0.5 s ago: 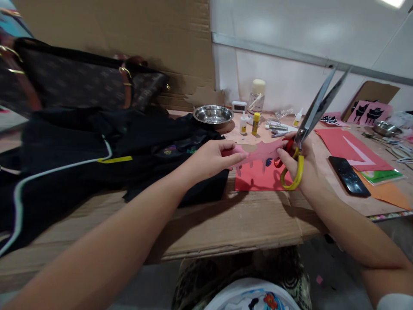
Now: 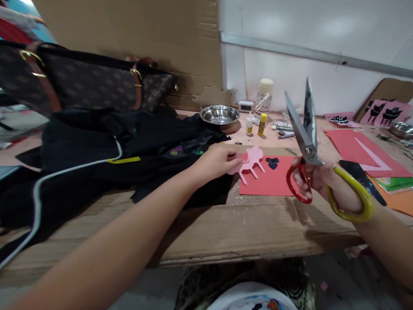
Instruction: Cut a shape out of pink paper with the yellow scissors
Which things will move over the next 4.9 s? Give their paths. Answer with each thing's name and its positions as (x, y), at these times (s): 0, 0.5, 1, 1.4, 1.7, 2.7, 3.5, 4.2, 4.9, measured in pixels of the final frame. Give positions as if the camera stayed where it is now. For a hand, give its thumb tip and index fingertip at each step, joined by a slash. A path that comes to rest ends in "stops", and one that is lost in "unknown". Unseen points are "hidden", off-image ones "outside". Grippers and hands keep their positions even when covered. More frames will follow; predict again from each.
scissors with yellow and red handles: (314, 160) (308, 200) (291, 200) (287, 200) (280, 198) (305, 130) (301, 138) (291, 143) (270, 165)
pink paper cutout: (248, 161) (242, 151) (244, 141) (249, 141) (244, 148) (258, 156) (263, 162) (261, 167) (217, 120)
left hand: (244, 162)/(239, 165) (244, 140)/(240, 145) (240, 142)/(238, 146) (238, 144)/(242, 147) (238, 148)/(234, 149) (248, 140)/(250, 149) (258, 167)/(260, 160) (261, 163)/(255, 166) (219, 111)/(214, 123)
right hand: (330, 162)/(294, 165) (320, 210)/(294, 214) (300, 215)/(276, 208) (294, 220)/(270, 207) (287, 222)/(264, 203) (279, 145)/(286, 132) (278, 152)/(284, 138) (269, 157)/(275, 141) (272, 177)/(259, 173)

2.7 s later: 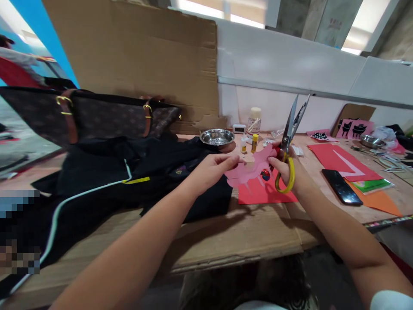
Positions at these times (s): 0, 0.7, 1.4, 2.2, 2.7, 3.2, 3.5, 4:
scissors with yellow and red handles: (285, 146) (283, 152) (276, 156) (262, 174) (255, 176) stops
pink paper cutout: (252, 169) (256, 174) (255, 177) (220, 144) (218, 141) (235, 153) stops
left hand: (244, 156)/(246, 164) (252, 178)/(254, 173) (255, 174)/(250, 178) (222, 138)/(217, 146) (222, 137)/(217, 145) (240, 151)/(235, 158) (241, 152)/(236, 160) (239, 155)/(234, 164)
right hand: (268, 159)/(272, 149) (267, 165)/(271, 153) (261, 169)/(265, 156) (263, 183)/(254, 182) (253, 185)/(249, 185) (252, 183)/(253, 187) (253, 185)/(251, 183) (253, 186)/(251, 183)

